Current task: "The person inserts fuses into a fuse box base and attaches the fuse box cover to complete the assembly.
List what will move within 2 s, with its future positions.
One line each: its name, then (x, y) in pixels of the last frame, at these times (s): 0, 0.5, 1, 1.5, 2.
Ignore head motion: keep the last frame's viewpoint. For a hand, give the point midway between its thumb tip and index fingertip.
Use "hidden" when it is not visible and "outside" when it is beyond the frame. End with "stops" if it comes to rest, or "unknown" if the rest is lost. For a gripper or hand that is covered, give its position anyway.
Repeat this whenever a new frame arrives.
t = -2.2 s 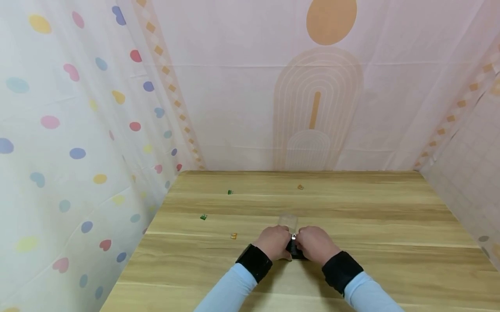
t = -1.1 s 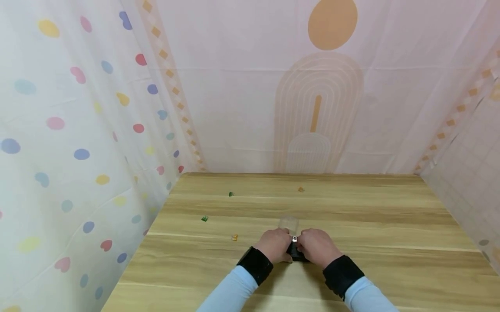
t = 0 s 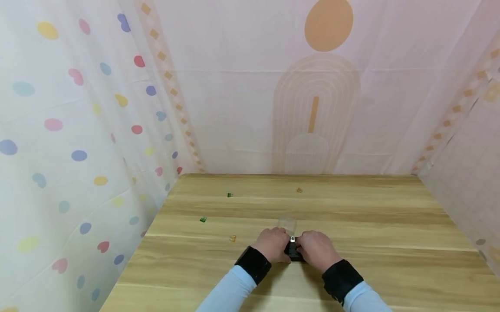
right hand: (287, 249) (289, 250) (290, 248) (291, 237) (295, 231)

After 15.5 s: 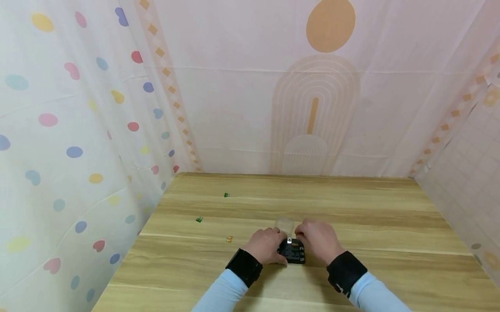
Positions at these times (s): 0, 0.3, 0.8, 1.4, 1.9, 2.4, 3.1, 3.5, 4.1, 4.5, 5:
right hand: (285, 236) (284, 238) (283, 244) (283, 250) (283, 255) stops

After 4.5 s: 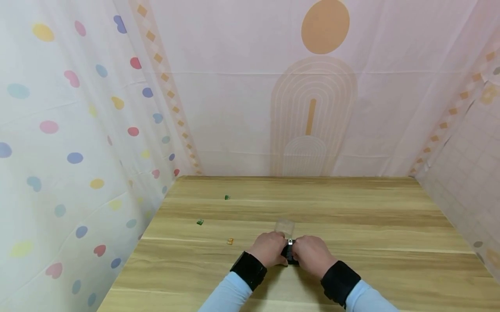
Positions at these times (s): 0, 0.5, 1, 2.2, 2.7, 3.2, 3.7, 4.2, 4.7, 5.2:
left hand: (273, 256) (273, 257) (274, 256) (273, 256) (273, 255) (269, 252) (263, 245) (252, 238) (242, 234) (232, 235)

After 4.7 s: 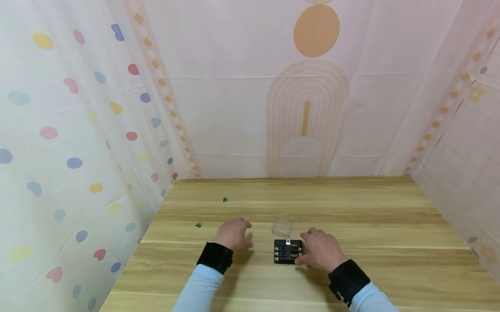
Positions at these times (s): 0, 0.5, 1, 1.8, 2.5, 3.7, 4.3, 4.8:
left hand: (240, 235) (230, 236) (224, 238) (221, 239) (222, 240) (221, 242) (222, 240) (224, 237)

